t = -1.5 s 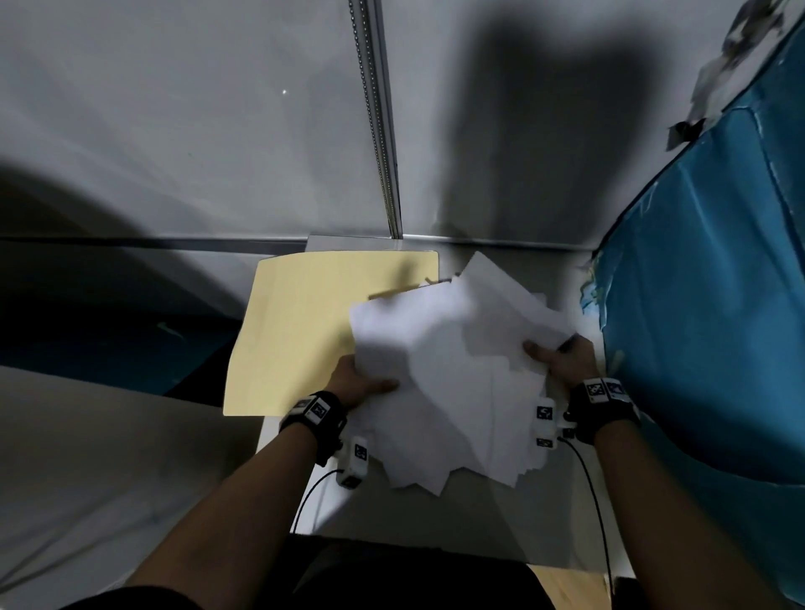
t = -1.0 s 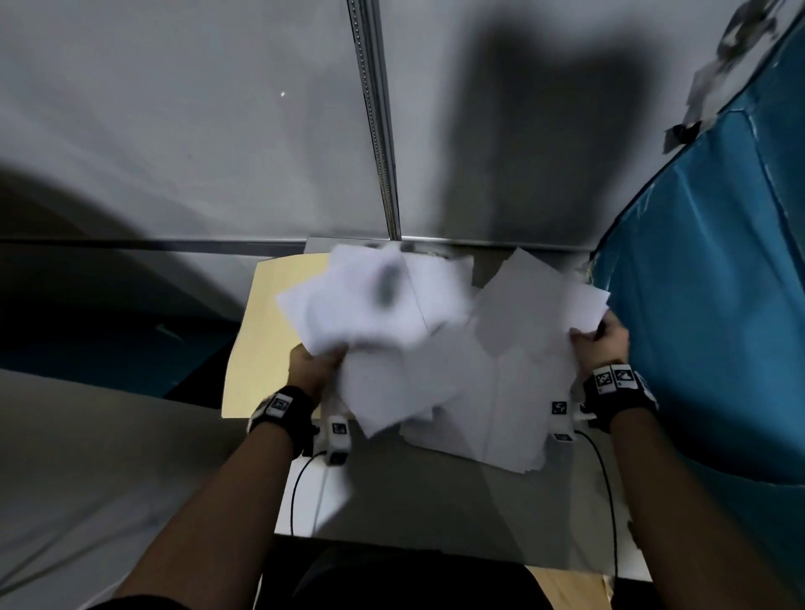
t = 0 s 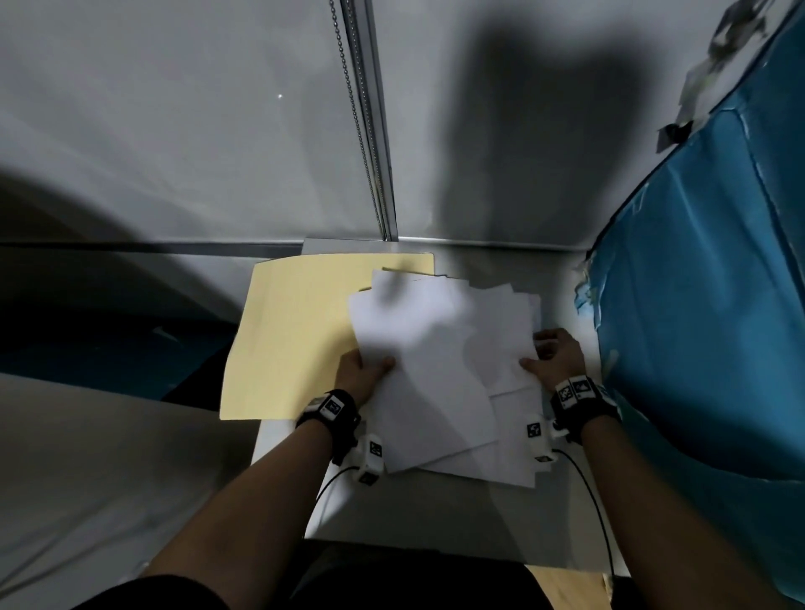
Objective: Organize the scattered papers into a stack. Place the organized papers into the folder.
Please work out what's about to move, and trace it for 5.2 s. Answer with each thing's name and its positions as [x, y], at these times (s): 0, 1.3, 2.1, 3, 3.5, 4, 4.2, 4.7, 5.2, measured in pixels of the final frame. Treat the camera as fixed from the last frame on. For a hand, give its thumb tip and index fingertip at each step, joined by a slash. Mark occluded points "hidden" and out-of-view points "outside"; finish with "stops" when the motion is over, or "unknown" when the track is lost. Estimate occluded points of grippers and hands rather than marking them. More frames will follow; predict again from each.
stack of white papers: [450, 375] [473, 379] [507, 351] [465, 309] [472, 323] [468, 359] [456, 373] [439, 314] [452, 318]
left hand: [393, 358]/[383, 356] [439, 364]/[379, 352] [475, 376]/[458, 352] [441, 340]/[419, 316] [441, 333]/[392, 277] [464, 364]/[467, 326] [448, 359]/[454, 332] [394, 300]/[350, 296] [389, 328]/[369, 317]
right hand: [518, 364]/[536, 343] [478, 374]/[541, 367] [519, 371]/[527, 364] [471, 343]/[494, 313] [475, 365]/[494, 342] [470, 376]/[480, 353] [466, 359]/[472, 343] [518, 367]/[539, 364] [500, 335]/[516, 316]

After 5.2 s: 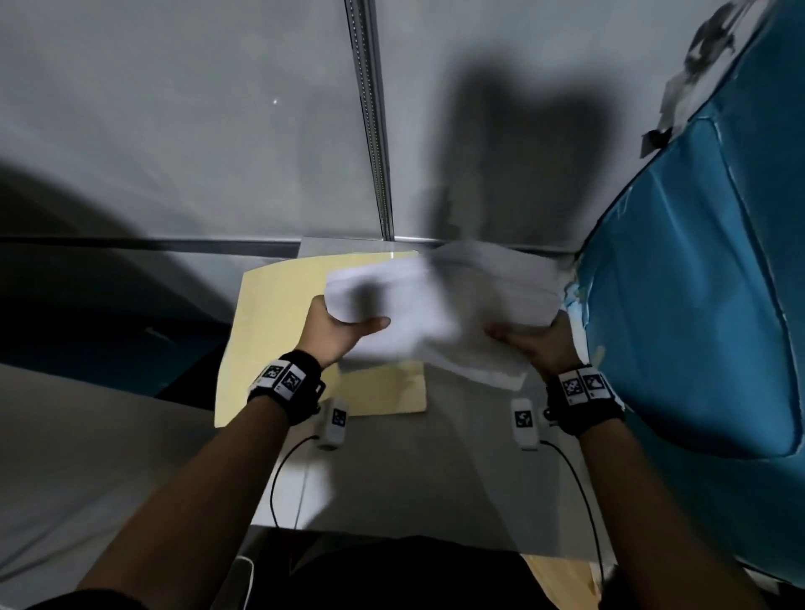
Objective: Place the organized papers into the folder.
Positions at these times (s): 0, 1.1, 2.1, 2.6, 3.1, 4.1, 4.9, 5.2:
stack of white papers: [447, 312] [457, 329] [459, 312] [481, 297] [480, 299] [465, 386] stops
yellow manila folder: [302, 342] [302, 342] [302, 342] [323, 337] [373, 368] [400, 388] [399, 388] [420, 384]
left hand: [385, 321]/[366, 311] [441, 339]/[427, 232] [431, 337]/[409, 321] [380, 363]/[353, 323] [371, 369]/[353, 325] [392, 389]/[356, 341] [341, 342]/[311, 348] [371, 313]/[406, 348]
right hand: [492, 327]/[508, 311] [497, 332]/[504, 329] [466, 333]/[488, 315] [496, 313]/[511, 304] [501, 305]/[517, 296] [487, 372]/[510, 358] [508, 368]/[529, 372] [545, 348]/[532, 373]

